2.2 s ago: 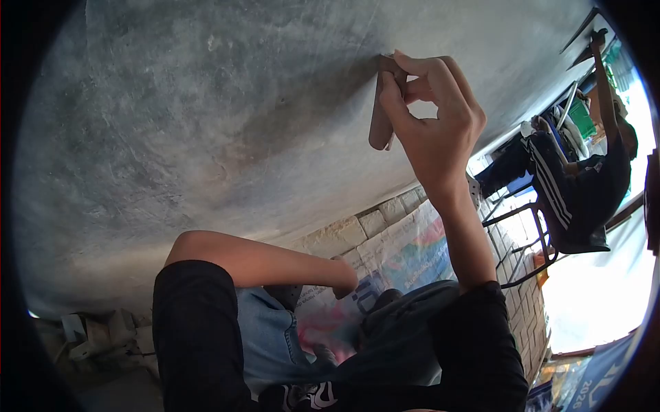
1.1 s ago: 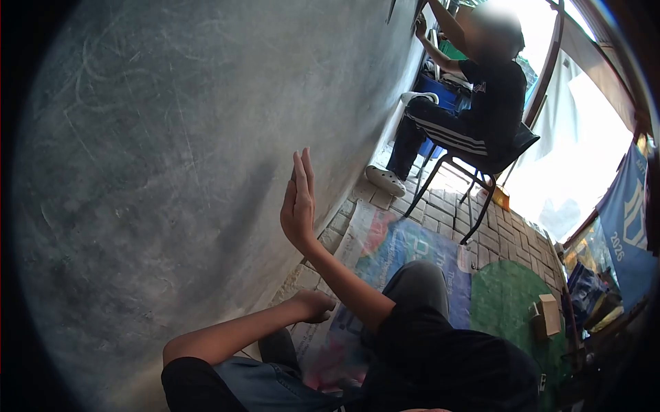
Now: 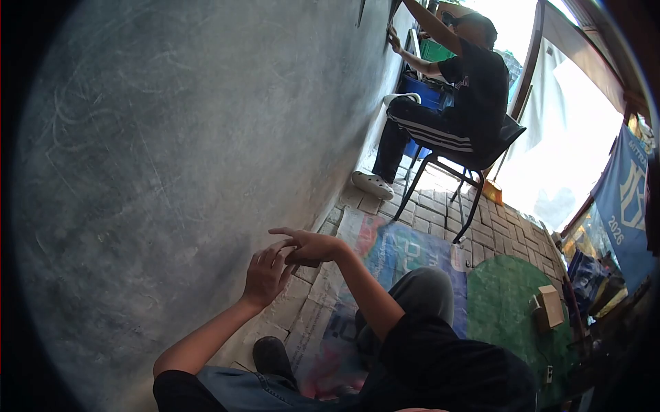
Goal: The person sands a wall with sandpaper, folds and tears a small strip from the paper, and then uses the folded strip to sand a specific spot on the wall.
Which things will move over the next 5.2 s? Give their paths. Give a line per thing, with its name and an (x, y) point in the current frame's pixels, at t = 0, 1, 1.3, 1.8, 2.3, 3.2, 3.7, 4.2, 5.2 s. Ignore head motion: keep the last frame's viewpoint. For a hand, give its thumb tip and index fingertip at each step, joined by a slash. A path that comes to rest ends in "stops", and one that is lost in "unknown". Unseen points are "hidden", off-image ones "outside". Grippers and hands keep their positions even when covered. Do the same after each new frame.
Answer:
brown folded sandpaper: (286, 250) (269, 285) (265, 279) (257, 274) (190, 172) (174, 198) (266, 168) (271, 191) (205, 237)
left hand: (289, 269)/(289, 248) (264, 288)/(259, 278) (260, 285)/(250, 277) (269, 273)/(248, 262) (292, 334)/(290, 318) (307, 341)/(300, 331) (299, 346)/(293, 336) (317, 321)/(319, 311) (311, 327)/(310, 319)
right hand: (285, 259)/(271, 233) (277, 307)/(247, 275) (278, 290)/(258, 253) (263, 277)/(247, 265) (184, 197)/(172, 166) (154, 255)/(163, 194) (240, 170)/(276, 149) (249, 192)/(275, 181) (175, 295)/(195, 237)

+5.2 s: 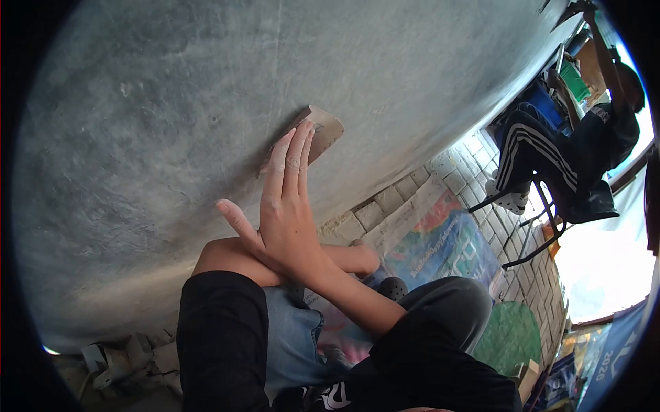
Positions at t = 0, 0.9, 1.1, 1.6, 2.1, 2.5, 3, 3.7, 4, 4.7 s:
brown folded sandpaper: (305, 140) (301, 142) (301, 142) (301, 141) (301, 141) (301, 141) (387, 115) (364, 181) (342, 244) (360, 265)
left hand: (350, 282)/(351, 272) (342, 279)/(347, 270) (342, 279)/(347, 270) (341, 280)/(349, 270) (342, 279)/(351, 270) (344, 279)/(355, 269) (361, 275)/(371, 266) (341, 264)/(345, 262) (334, 269)/(336, 265) (343, 261)/(356, 248)
right hand: (222, 204)/(290, 134) (234, 195)/(287, 134) (235, 194)/(287, 134) (238, 194)/(288, 133) (241, 194)/(290, 134) (243, 193)/(291, 135) (355, 119)/(396, 103) (356, 195)/(362, 180) (348, 258)/(344, 248) (372, 271)/(370, 263)

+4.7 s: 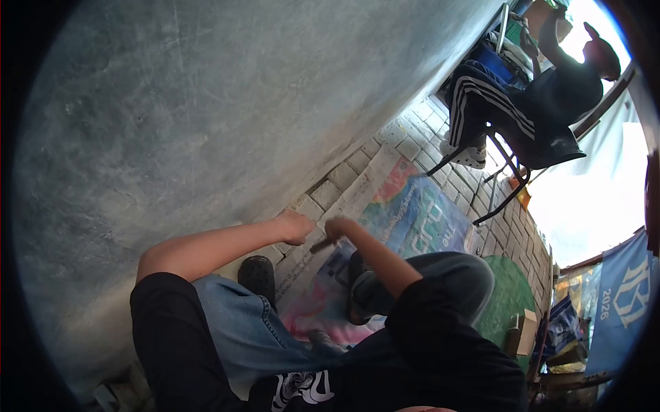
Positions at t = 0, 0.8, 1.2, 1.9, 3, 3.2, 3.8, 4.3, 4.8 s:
brown folded sandpaper: (324, 244) (330, 210) (334, 196) (316, 187) (318, 198) (316, 203) stops
left hand: (300, 241)/(311, 226) (333, 215)/(326, 206) (338, 201)/(329, 190) (322, 186)/(313, 183) (317, 202)/(314, 194) (315, 205)/(311, 198) (321, 218)/(312, 209) stops
right hand: (336, 248)/(334, 240) (334, 204)/(334, 196) (335, 184)/(336, 178) (317, 182)/(319, 170) (325, 190)/(320, 182) (323, 194)/(323, 188) (324, 203)/(320, 193) (326, 203)/(324, 197) (327, 205)/(324, 202)

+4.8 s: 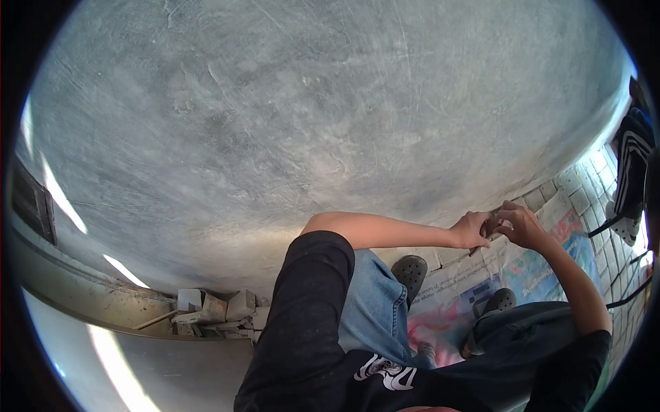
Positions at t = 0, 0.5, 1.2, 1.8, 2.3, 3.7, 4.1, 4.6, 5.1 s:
brown folded sandpaper: (488, 230) (489, 233) (486, 227) (471, 210) (372, 182) hidden (245, 310) (299, 263) (340, 259)
left hand: (489, 246)/(487, 231) (482, 251)/(483, 238) (476, 252)/(478, 234) (472, 239)/(475, 213) (382, 212)/(380, 185) unknown
right hand: (499, 231)/(498, 227) (495, 242)/(499, 232) (485, 243)/(488, 234) (478, 215)/(474, 204) (488, 191)/(471, 156) unknown

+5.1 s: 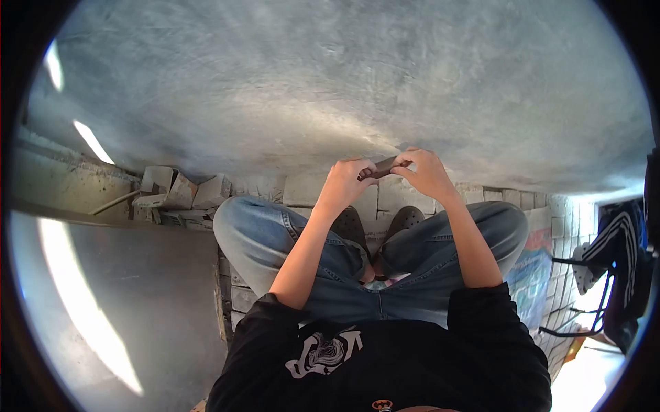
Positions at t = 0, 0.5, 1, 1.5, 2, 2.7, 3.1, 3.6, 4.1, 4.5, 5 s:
left hand: (375, 181)/(374, 170) (377, 173)/(377, 166) (380, 170)/(381, 164) (381, 171)/(383, 164) (381, 174)/(381, 169) (381, 176)/(381, 173) (381, 175)/(383, 172) (381, 176)/(383, 172) (384, 176)/(383, 172) (383, 174)/(377, 160) (385, 168)/(377, 158)

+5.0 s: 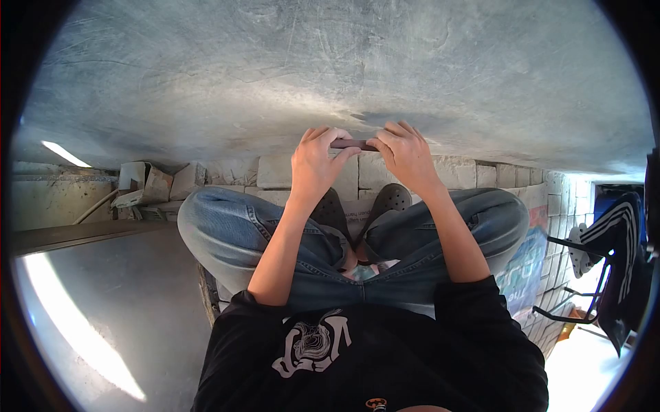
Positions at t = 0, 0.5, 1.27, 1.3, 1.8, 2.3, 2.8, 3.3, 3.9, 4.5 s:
brown folded sandpaper: (356, 144) (358, 143) (360, 152) (360, 152) (363, 146) (364, 136) (304, 113) (298, 105) (324, 124) (294, 95)
left hand: (357, 151)/(347, 139) (357, 150)/(350, 141) (361, 154)/(358, 147) (361, 154)/(358, 146) (354, 152)/(353, 141) (355, 134)/(355, 131) (308, 107)/(310, 117) (299, 99)/(299, 105) (325, 121)/(327, 129) (285, 85)/(295, 101)
right hand: (371, 145)/(381, 145) (373, 143)/(381, 142) (373, 151)/(377, 147) (374, 151)/(377, 148) (372, 149)/(374, 140) (374, 142)/(378, 134) (371, 148)/(377, 140) (373, 165)/(385, 166) (346, 139)/(336, 154) (319, 97)/(308, 106)

